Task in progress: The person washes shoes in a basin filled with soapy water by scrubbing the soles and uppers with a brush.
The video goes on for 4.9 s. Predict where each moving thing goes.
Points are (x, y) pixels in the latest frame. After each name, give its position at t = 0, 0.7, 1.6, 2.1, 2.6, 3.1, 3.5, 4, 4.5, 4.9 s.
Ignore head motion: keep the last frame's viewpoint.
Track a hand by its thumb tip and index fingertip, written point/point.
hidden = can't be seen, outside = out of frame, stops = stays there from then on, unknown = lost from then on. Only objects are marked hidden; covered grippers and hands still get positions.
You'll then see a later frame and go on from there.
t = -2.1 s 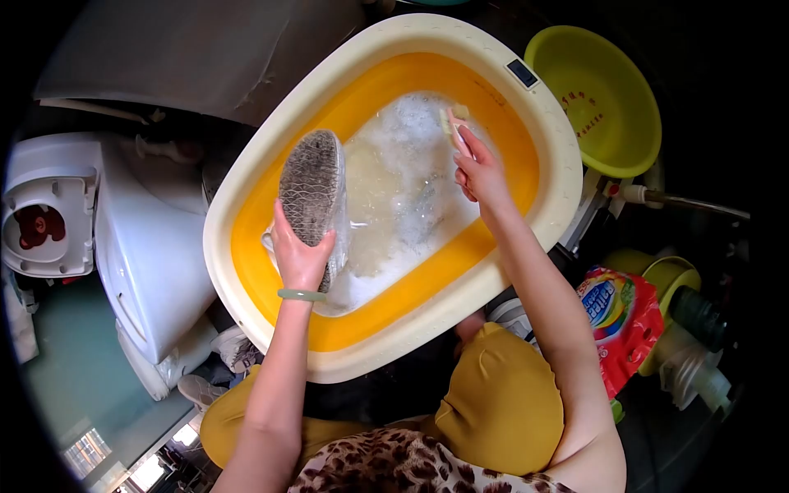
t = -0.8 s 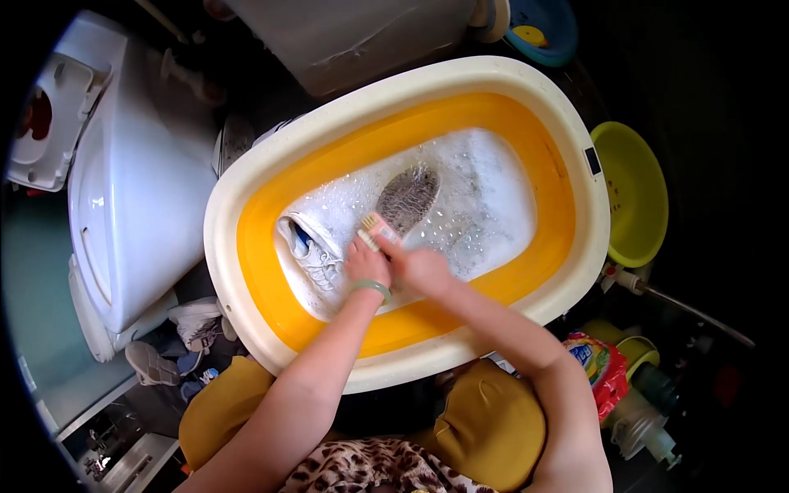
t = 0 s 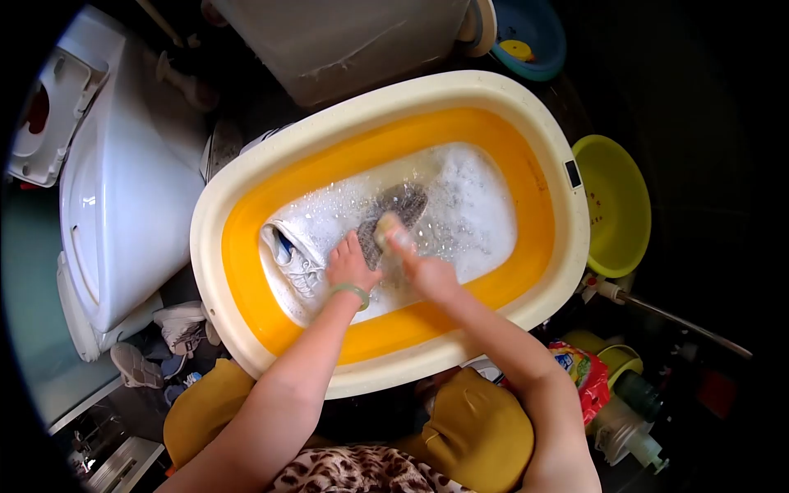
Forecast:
white sneaker: (387, 222) (384, 225) (382, 227) (408, 196) (415, 188) (421, 187) (424, 195) (379, 225) (377, 214) (381, 209)
pink scrub brush: (397, 237) (415, 194) (362, 251) (373, 241) (423, 190) (458, 168) (482, 173) (462, 191) (467, 188) (476, 184)
left hand: (367, 253)/(339, 213) (368, 250)/(339, 211) (331, 255)/(329, 251) (326, 210)/(356, 198) (330, 203)/(356, 206) (366, 186)/(369, 181) (380, 205)/(363, 182) (331, 249)/(312, 228) (361, 226)/(355, 183) (360, 222)/(364, 179)
right hand: (401, 249)/(382, 220) (417, 200)/(407, 176) (370, 263)/(354, 233) (382, 237)/(370, 217) (428, 204)/(416, 180) (447, 171)/(447, 153) (466, 167)/(467, 148) (455, 186)/(456, 165) (460, 187)/(465, 166) (471, 182)/(479, 163)

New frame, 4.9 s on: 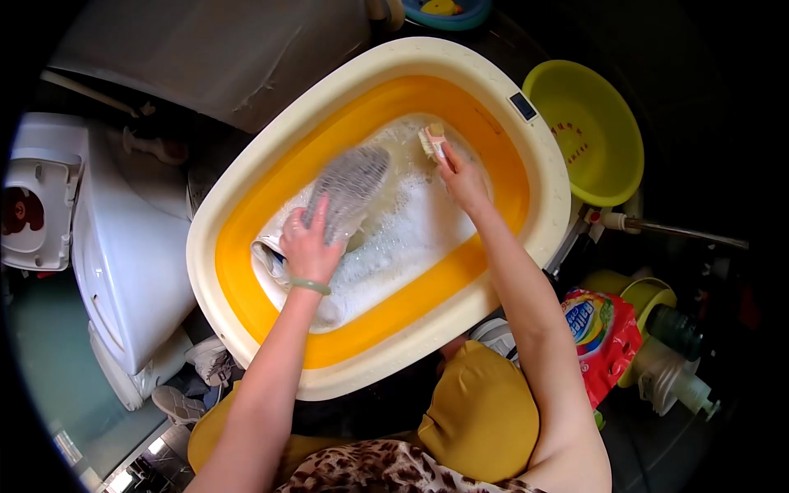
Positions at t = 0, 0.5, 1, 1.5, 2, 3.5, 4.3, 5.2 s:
white sneaker: (343, 200) (360, 199) (320, 182) (353, 192) (319, 179) (262, 155) (263, 165) (362, 131)
pink scrub brush: (438, 148) (443, 153) (451, 150) (436, 157) (453, 147) (447, 151) (430, 184) (442, 192)
left hand: (329, 218)/(315, 177) (342, 220)/(343, 180) (315, 210)/(297, 166) (342, 211)/(338, 173) (319, 205)/(293, 161) (283, 200)/(215, 154) (280, 200)/(213, 159) (374, 186)/(308, 153)
right hand: (430, 148)/(435, 126) (433, 157)/(438, 135) (439, 151)/(446, 126) (427, 163)/(430, 142) (442, 150)/(448, 128) (434, 150)/(440, 126) (431, 187)/(427, 170) (381, 162)/(358, 153)

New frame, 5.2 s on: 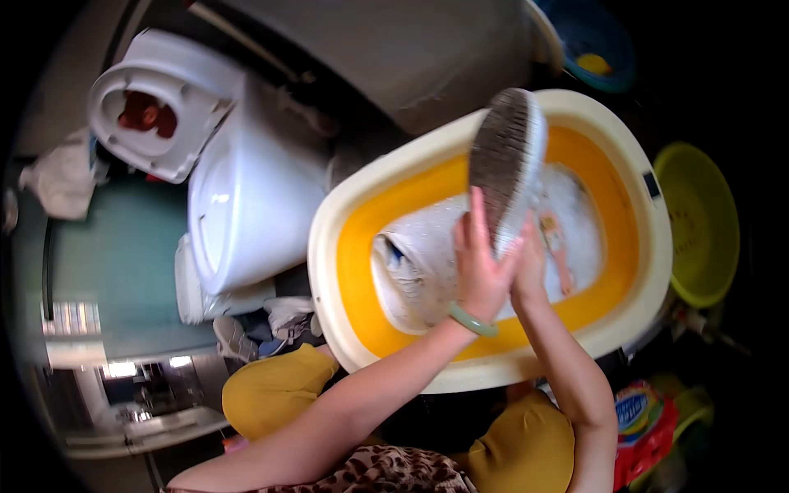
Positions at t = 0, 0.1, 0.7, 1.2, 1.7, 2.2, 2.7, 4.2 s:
white sneaker: (508, 170) (517, 170) (541, 183) (483, 212) (699, 233) (685, 219) stops
white sneaker: (402, 271) (402, 271) (402, 271) (402, 271) (402, 271) (407, 275) (410, 271) (432, 258)
pink scrub brush: (557, 250) (557, 250) (557, 250) (557, 250) (557, 250) (557, 250) (557, 250) (474, 226)
left hand: (508, 223)/(462, 174) (514, 224)/(471, 172) (530, 236)/(486, 179) (485, 208)/(484, 190) (467, 252)/(466, 235) (397, 247)/(390, 232) (403, 248)/(404, 240) (424, 255)/(432, 242)
right hand: (517, 203)/(498, 188) (520, 204)/(502, 190) (521, 222)/(512, 206) (502, 223)/(511, 204) (697, 228)/(704, 225) (615, 197)/(610, 183) (564, 222)/(564, 209) (477, 231)/(477, 213)

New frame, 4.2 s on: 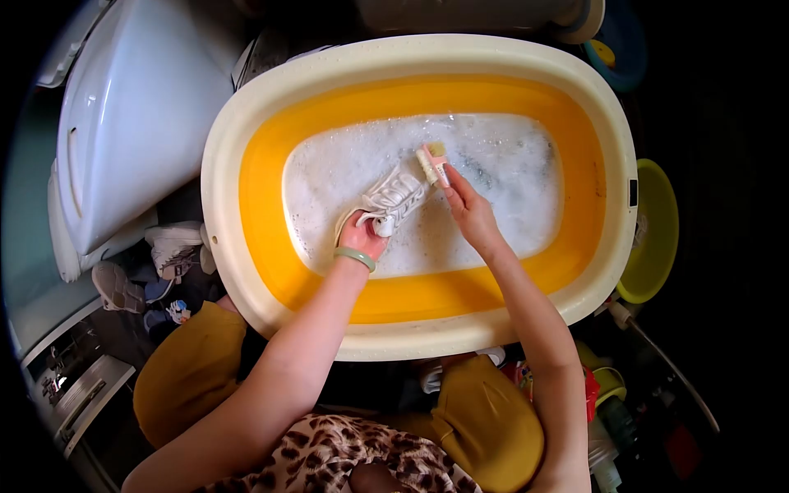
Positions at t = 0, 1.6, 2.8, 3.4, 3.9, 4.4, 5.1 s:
white sneaker: (388, 203) (387, 217) (382, 197) (392, 279) (342, 313) (303, 301) (309, 244)
pink scrub brush: (438, 169) (383, 224) (409, 184) (456, 296) (315, 394) (456, 221) (340, 253)
left hand: (356, 185)/(369, 172) (363, 182)/(376, 169) (389, 177)/(394, 158) (423, 130)/(454, 102) (464, 194)/(457, 126) (341, 186)/(367, 155) (342, 185)/(355, 169)
right hand: (435, 173)/(437, 150) (390, 239)/(384, 208) (408, 201)/(406, 170) (493, 302)/(474, 268) (411, 353)/(371, 327) (454, 207)/(470, 159) (360, 250)/(357, 217)

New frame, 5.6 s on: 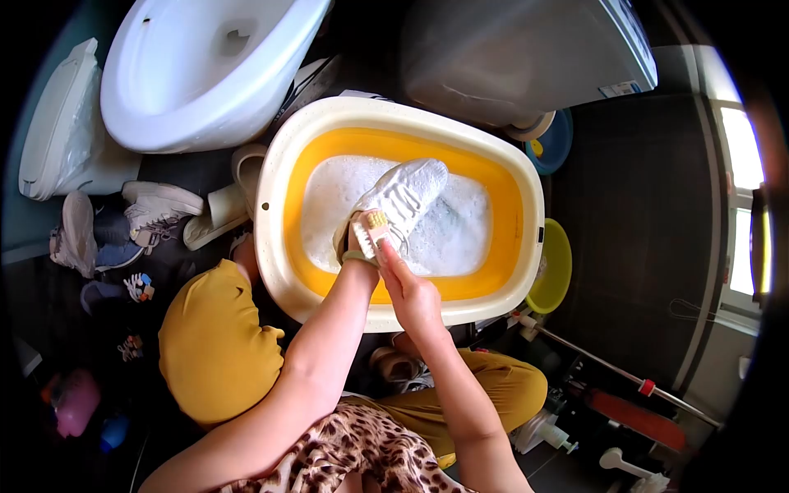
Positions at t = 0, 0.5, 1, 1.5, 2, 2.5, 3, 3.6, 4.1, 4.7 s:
white sneaker: (394, 206) (392, 218) (388, 231) (390, 223) (384, 225) (383, 222) (387, 227) (386, 229) (398, 223) (413, 205)
pink scrub brush: (376, 234) (407, 216) (446, 208) (399, 215) (437, 209) (404, 215) (440, 210) (434, 215) (446, 205) (438, 190)
left hand: (357, 188)/(374, 174) (360, 190)/(380, 181) (373, 196)/(393, 188) (368, 195)/(382, 188) (403, 210)/(402, 190) (395, 207)/(390, 192) (400, 216)/(402, 201) (386, 214)/(396, 207) (368, 189)/(387, 190) (377, 175)/(400, 177)
right hand: (375, 252)/(375, 225) (403, 229)/(403, 206) (427, 212)/(431, 194) (399, 223)/(400, 202) (422, 213)/(425, 196) (401, 232)/(403, 211) (427, 212)/(430, 197) (433, 224)/(432, 204) (445, 216)/(445, 196) (435, 207)/(437, 183)

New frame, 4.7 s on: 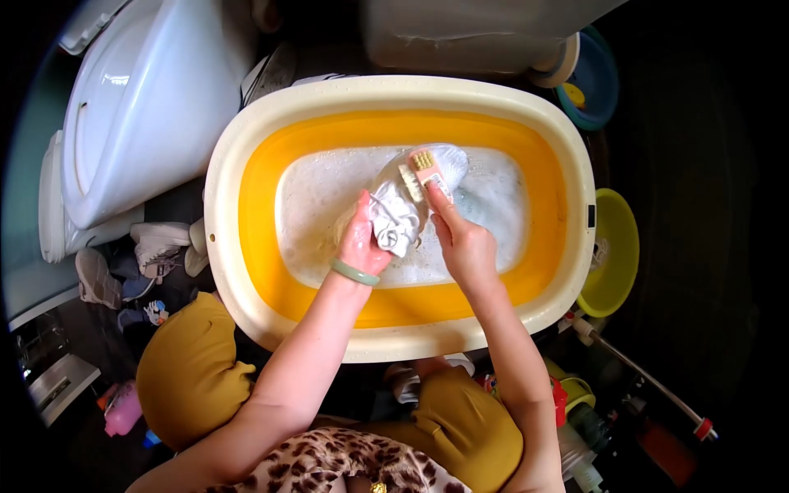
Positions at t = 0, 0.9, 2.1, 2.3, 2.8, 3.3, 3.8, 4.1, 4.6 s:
white sneaker: (404, 200) (398, 224) (383, 251) (390, 241) (377, 243) (375, 214) (374, 208) (381, 208) (362, 218)
pink scrub brush: (428, 177) (370, 262) (395, 218) (388, 219) (404, 182) (388, 198) (388, 225) (401, 145) (401, 170)
left hand: (350, 171)/(384, 167) (302, 179)/(364, 171) (319, 225)/(368, 191) (357, 218)/(371, 190) (304, 177)/(348, 165) (299, 163)/(337, 156) (302, 165)/(335, 157) (315, 167)/(337, 169) (318, 186)/(340, 174)
right hand: (429, 200)/(423, 168) (372, 274)/(355, 242) (375, 241)/(385, 203) (369, 242)/(382, 203) (388, 202)/(394, 166) (378, 222)/(375, 190) (371, 251)/(374, 218) (389, 173)/(389, 138) (384, 201)/(390, 161)

